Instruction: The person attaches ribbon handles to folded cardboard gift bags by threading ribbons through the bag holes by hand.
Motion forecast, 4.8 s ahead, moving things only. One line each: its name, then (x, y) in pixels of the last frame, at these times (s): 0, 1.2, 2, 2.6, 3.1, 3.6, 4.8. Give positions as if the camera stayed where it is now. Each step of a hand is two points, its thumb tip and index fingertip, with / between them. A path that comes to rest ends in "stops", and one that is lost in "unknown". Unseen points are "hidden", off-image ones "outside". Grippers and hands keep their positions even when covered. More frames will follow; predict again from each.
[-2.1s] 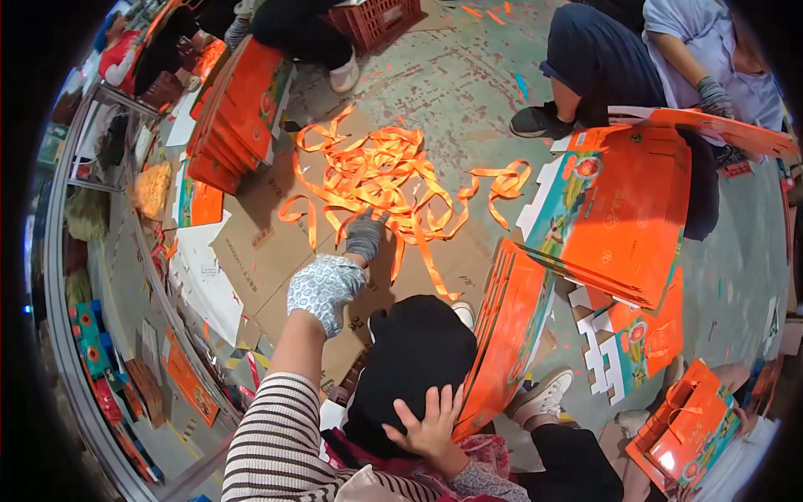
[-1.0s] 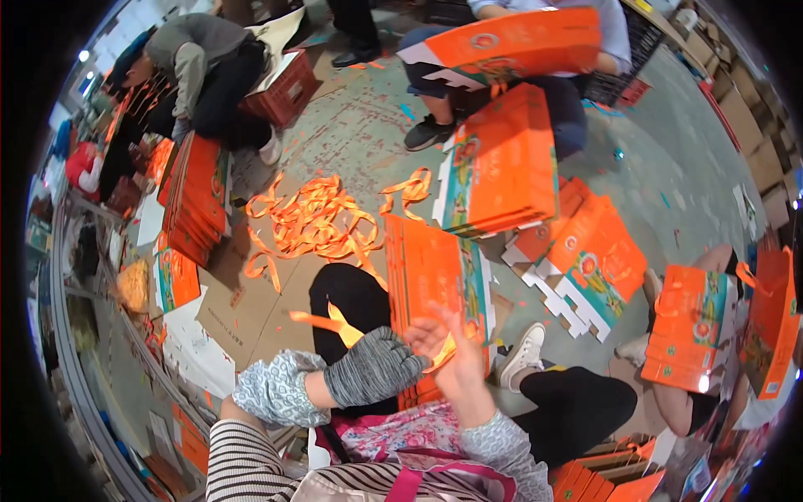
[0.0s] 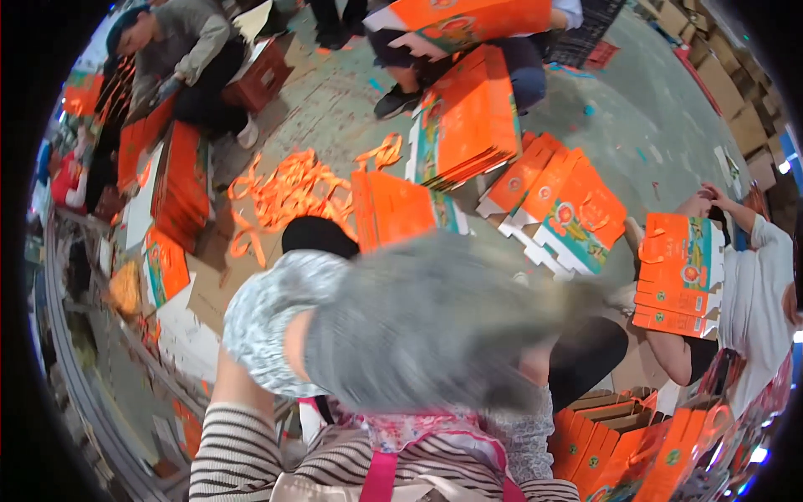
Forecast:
orange cardboard gift bag: (404, 211) (404, 211) (404, 211) (418, 256) (422, 256) stops
orange ribbon: hidden (515, 316) (494, 314) (486, 318) stops
orange ribbon: hidden (500, 324) (483, 326) stops
left hand: (450, 341)/(456, 285) (535, 363)/(543, 331) (387, 262)/(368, 234) (394, 244)/(368, 231) (411, 252)/(388, 241) (404, 242)/(383, 226) (405, 243)/(380, 226)
right hand: (557, 291)/(540, 288) (539, 294)/(524, 291) (518, 288)/(501, 285) (508, 290)/(500, 283) (504, 289)/(494, 290) (499, 289)/(487, 290) (496, 289)/(487, 289)

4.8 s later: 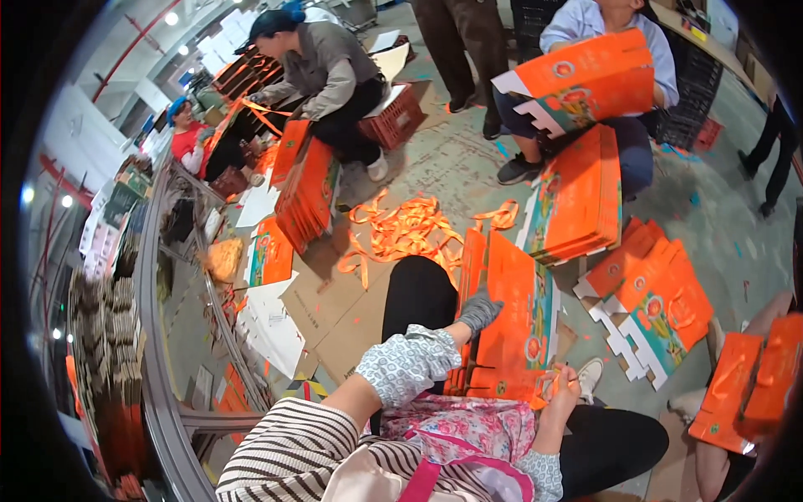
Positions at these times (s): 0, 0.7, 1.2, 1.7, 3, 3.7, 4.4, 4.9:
orange cardboard gift bag: (517, 320) (617, 318) (588, 368) (577, 349) (576, 344) (579, 349) (570, 348) (571, 351)
orange ribbon: (545, 392) (599, 389) (638, 345) (603, 383) (579, 355) (584, 366) (581, 355) (580, 358)
orange ribbon: (538, 400) (599, 391) (601, 389) (603, 387) hidden hidden hidden hidden
left hand: (501, 304)/(484, 283) (543, 366)/(552, 348) (569, 364)/(587, 373) (585, 347)/(599, 332) (575, 337)/(583, 338) (577, 337)/(587, 338) (569, 321)/(576, 321) (572, 323)/(582, 324)
right hand: (567, 368)/(559, 366) (668, 347)/(657, 347) (658, 310)/(655, 308) (623, 339)/(622, 341) (591, 351)/(596, 348) (594, 345)/(598, 349) (590, 343)/(593, 341) (594, 350)/(594, 344)

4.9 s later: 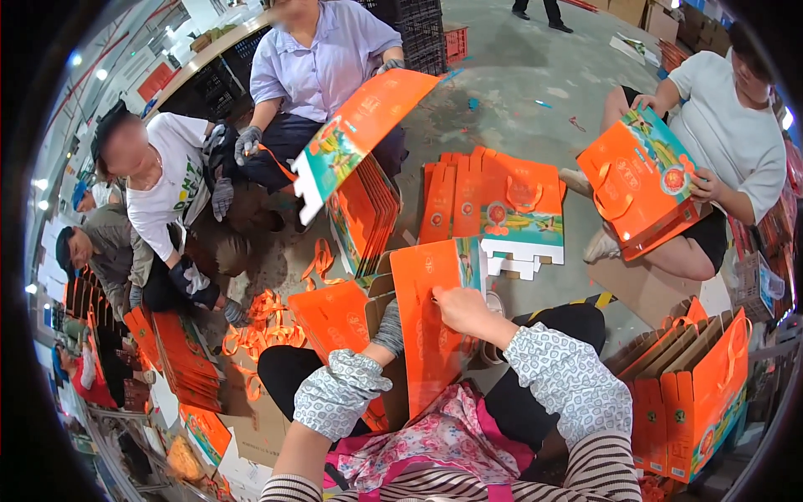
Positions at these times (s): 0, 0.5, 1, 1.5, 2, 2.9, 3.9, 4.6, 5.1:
orange cardboard gift bag: (433, 320) (436, 320) (433, 320) (430, 319) (399, 325) (431, 313) (420, 314) stops
orange ribbon: (442, 320) (446, 323) (443, 325) (452, 294) (445, 270) (455, 293) (447, 289) (446, 300) (446, 301)
orange ribbon: hidden hidden hidden (481, 316) (549, 276) (481, 319) hidden hidden hidden
left hand: (416, 299)/(426, 292) (421, 303)/(429, 297) (414, 298)/(420, 294) (413, 302)/(419, 295) (379, 325)/(386, 323) (426, 339)/(428, 329) (409, 334)/(416, 333) (415, 337)/(421, 339) (415, 335)/(422, 338)
right hand: (446, 305)/(443, 299) (453, 307)/(451, 303) (451, 311)/(446, 303) (466, 287)/(461, 284) (614, 207)/(604, 190) (451, 297)/(452, 291) (476, 271)/(475, 268) (438, 342)/(441, 340) (439, 341)/(440, 339)

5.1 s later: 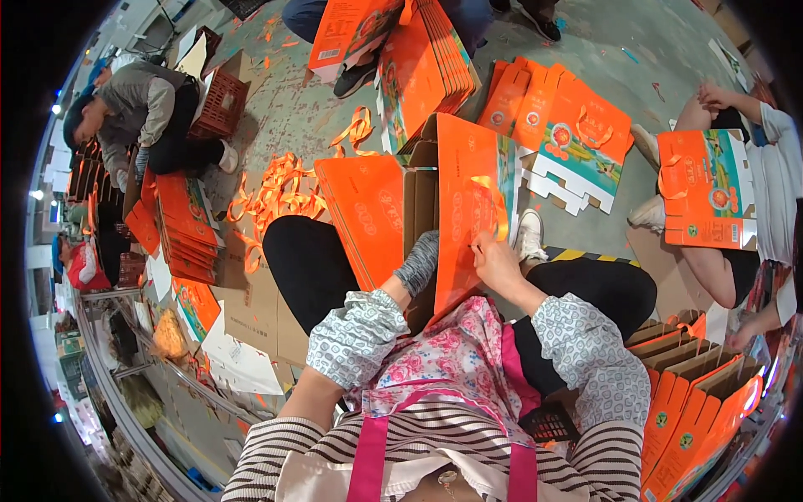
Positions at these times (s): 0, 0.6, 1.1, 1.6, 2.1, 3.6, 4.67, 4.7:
orange cardboard gift bag: (467, 211) (469, 210) (461, 209) (461, 206) (465, 205) (575, 119) (490, 153) (491, 152)
orange ribbon: hidden hidden hidden hidden hidden (659, 247) (593, 231) (596, 234)
left hand: (454, 234)/(460, 239) (453, 235)/(461, 239) (455, 236)/(462, 236) (461, 239)/(465, 232) (463, 243)/(462, 235) (490, 105)/(511, 82) (449, 190)/(442, 185) (449, 200)/(444, 193)
right hand: (479, 249)/(481, 247) (475, 258)/(476, 250) (478, 252)/(481, 247) (471, 242)/(473, 237) (480, 248)/(484, 250) (715, 274)/(704, 247) (623, 172)/(612, 163) (625, 172)/(615, 164)

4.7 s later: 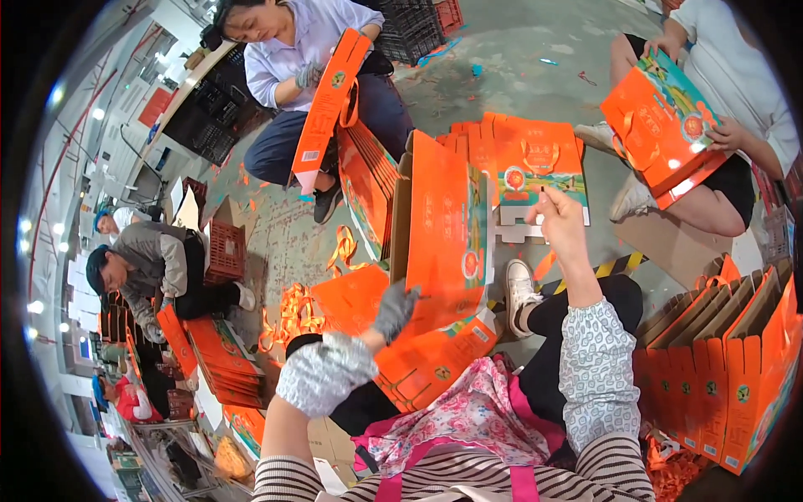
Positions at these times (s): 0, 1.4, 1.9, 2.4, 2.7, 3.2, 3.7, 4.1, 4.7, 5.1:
orange cardboard gift bag: (442, 232) (453, 291) (456, 291) (463, 295) (463, 294) (465, 295) (463, 296) (458, 296) (455, 300) (452, 303)
orange ribbon: (545, 264) (476, 279) (472, 278) (466, 278) (505, 283) hidden hidden hidden (468, 282) (467, 281)
left hand: (420, 286)/(417, 282) (437, 280)/(454, 275) (440, 282)/(454, 277) (446, 284)/(456, 276) (451, 290)/(456, 281) (450, 285)/(458, 279) (448, 284)/(457, 278) (444, 280)/(452, 275) stops
right hand: (545, 195)/(535, 192) (471, 277)/(474, 273) (464, 277)/(468, 273) (472, 281)/(472, 274) (472, 291)/(468, 285) (472, 284)/(474, 280) (469, 280)/(470, 277) stops

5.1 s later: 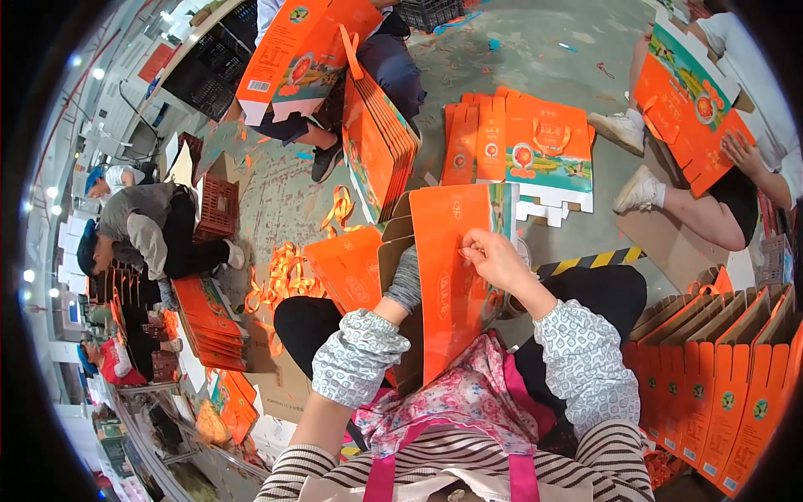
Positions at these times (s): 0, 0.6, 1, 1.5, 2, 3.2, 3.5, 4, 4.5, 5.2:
orange cardboard gift bag: (452, 274) (454, 270) (448, 269) (444, 264) (433, 266) (441, 264) (444, 260) (441, 262) (433, 263) (432, 264)
orange ribbon: (469, 252) (479, 252) (517, 221) (552, 202) (466, 247) stops
left hand: (443, 253)/(448, 246) (447, 261)/(449, 250) (431, 261)/(436, 252) (415, 277)/(423, 272) (415, 287)/(420, 285) (427, 294)/(430, 298) (429, 293)/(433, 299) (431, 298)/(438, 295) stops
right hand: (468, 248)/(471, 247) (472, 251)/(477, 248) (545, 204)/(537, 190) (667, 178)/(654, 158) (462, 298)/(462, 298) (451, 310)/(455, 309) (453, 310)/(455, 308) (449, 303)/(458, 303) (447, 303)/(453, 299) (447, 295)/(450, 292)

